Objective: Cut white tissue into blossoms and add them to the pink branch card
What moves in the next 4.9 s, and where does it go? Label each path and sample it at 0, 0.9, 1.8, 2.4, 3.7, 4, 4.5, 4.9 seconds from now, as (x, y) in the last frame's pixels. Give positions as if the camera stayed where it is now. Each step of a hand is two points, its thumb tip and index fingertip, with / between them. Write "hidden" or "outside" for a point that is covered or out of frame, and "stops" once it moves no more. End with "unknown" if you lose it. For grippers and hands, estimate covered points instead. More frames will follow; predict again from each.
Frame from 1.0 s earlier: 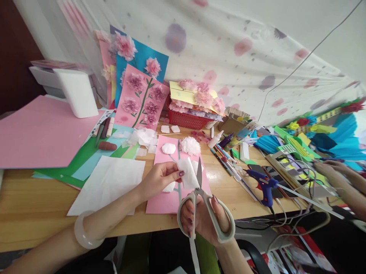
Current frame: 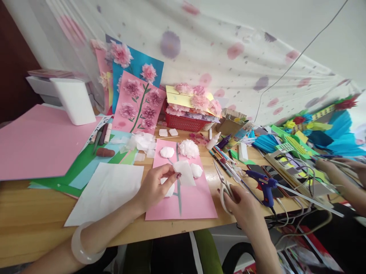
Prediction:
small folded white tissue: (184, 173) (190, 183) (180, 178) (179, 178) (175, 177) (170, 178) (177, 179) (182, 178)
left hand: (180, 174)/(178, 179) (186, 185)/(187, 183) (182, 173)/(180, 173) (179, 171)/(177, 163) (175, 162)/(182, 159) (175, 161)/(180, 158) (175, 176)/(181, 161) (174, 182)/(189, 173)
right hand: (220, 192)/(224, 196) (195, 186)/(192, 184) (184, 181)/(179, 185) (183, 177)/(175, 177) (175, 178)/(171, 182) (172, 179)/(165, 182) (180, 176)/(172, 175) (184, 177)/(176, 172)

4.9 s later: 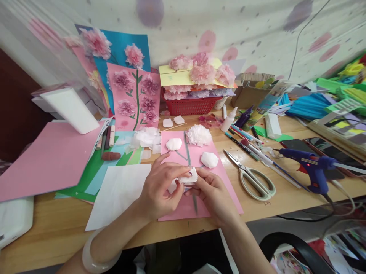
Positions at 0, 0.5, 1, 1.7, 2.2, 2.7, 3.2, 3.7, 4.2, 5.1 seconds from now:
scissors with pale grey-green handles: (249, 175) (249, 175) (249, 175) (249, 175) (244, 171) (220, 203) (200, 202) (200, 202) (215, 224) (209, 210)
small folded white tissue: (188, 177) (192, 175) (192, 167) (179, 159) (166, 148) (169, 150) (169, 150) (170, 151) (179, 163) (185, 169)
left hand: (179, 181)/(194, 171) (180, 185)/(196, 169) (185, 176)/(186, 163) (175, 163)/(180, 163) (163, 154)/(163, 153) (164, 155)/(163, 154) (165, 155)/(163, 155) (167, 157)/(164, 155) (175, 164)/(178, 168) (181, 172)/(181, 176)
right hand: (190, 174)/(181, 169) (202, 172)/(190, 164) (194, 171)/(190, 166) (195, 171)/(194, 170) (254, 179)/(255, 180) (250, 207)/(208, 214) (243, 195)/(184, 220) (240, 193)/(190, 219) (265, 235)/(190, 253) (230, 210)/(201, 238)

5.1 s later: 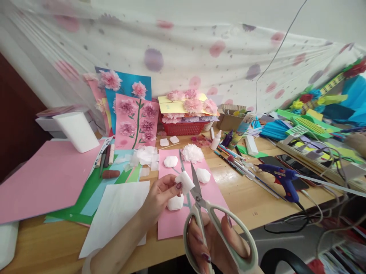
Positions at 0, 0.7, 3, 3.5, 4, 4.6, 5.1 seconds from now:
scissors with pale grey-green handles: (206, 213) (236, 183) (231, 187) stops
small folded white tissue: (184, 182) (169, 153) hidden hidden hidden hidden hidden
large white tissue sheet: (116, 215) (116, 215) (116, 215) (116, 215) (116, 215) (126, 219) (125, 190)
left hand: (181, 184)/(181, 189) (169, 157)/(161, 160) (149, 150)/(146, 150) (132, 179)/(134, 181) (129, 180)/(133, 182) (130, 190)/(129, 187) (119, 167)/(115, 157)
right hand: (222, 211)/(201, 241) (236, 187)/(237, 185) unknown

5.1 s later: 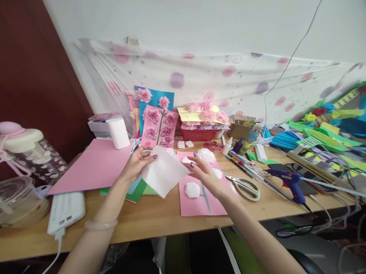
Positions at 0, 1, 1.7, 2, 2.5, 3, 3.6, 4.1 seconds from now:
large white tissue sheet: (164, 172) (196, 180) (191, 182) (194, 181) (194, 178) (210, 192) stops
left hand: (158, 157)/(152, 151) (175, 165)/(181, 162) (180, 169)/(181, 161) (182, 171)/(181, 162) (182, 168)/(180, 164) (205, 180)/(202, 168) (203, 177)/(199, 163) (200, 174)/(196, 163)
right hand: (189, 164)/(186, 158) (213, 190)/(207, 187) (207, 193)/(201, 191) (208, 188)/(205, 188) (211, 193)/(207, 185) (215, 183)/(212, 180) (222, 176)/(216, 182) (219, 177)/(213, 182)

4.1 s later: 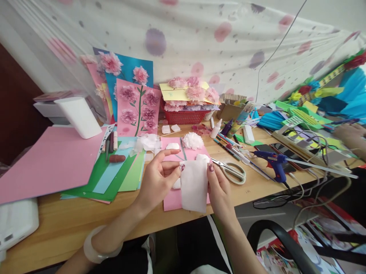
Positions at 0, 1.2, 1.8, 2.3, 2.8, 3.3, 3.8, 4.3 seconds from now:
large white tissue sheet: (194, 186) (181, 175) (191, 164) (201, 173) (203, 168) (202, 168) (190, 168) (186, 170)
left hand: (183, 167)/(179, 153) (174, 164)/(167, 155) (180, 175)/(176, 158) (179, 176)/(172, 169) (177, 166)/(169, 166) (173, 163)/(167, 166) (169, 160)/(159, 159) (166, 159)/(158, 160)
right hand: (206, 168)/(199, 172) (188, 181)/(185, 181) (190, 181)/(190, 169) (206, 171)/(206, 161) (208, 167)/(210, 156) (207, 169)/(209, 155) (213, 169)/(205, 163) (202, 174)/(212, 169)

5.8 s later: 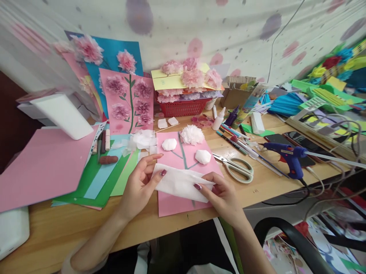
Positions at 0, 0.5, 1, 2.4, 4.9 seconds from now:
large white tissue sheet: (183, 183) (184, 183) (182, 180) (136, 150) (154, 161)
left hand: (165, 171)/(162, 157) (165, 170)/(163, 165) (162, 168)/(160, 171) (159, 170)/(172, 151) (166, 164)/(161, 152)
right hand: (198, 186)/(200, 187) (199, 186)/(200, 183) (200, 179)/(204, 169) (173, 149)/(168, 151) (316, 153)/(314, 148)

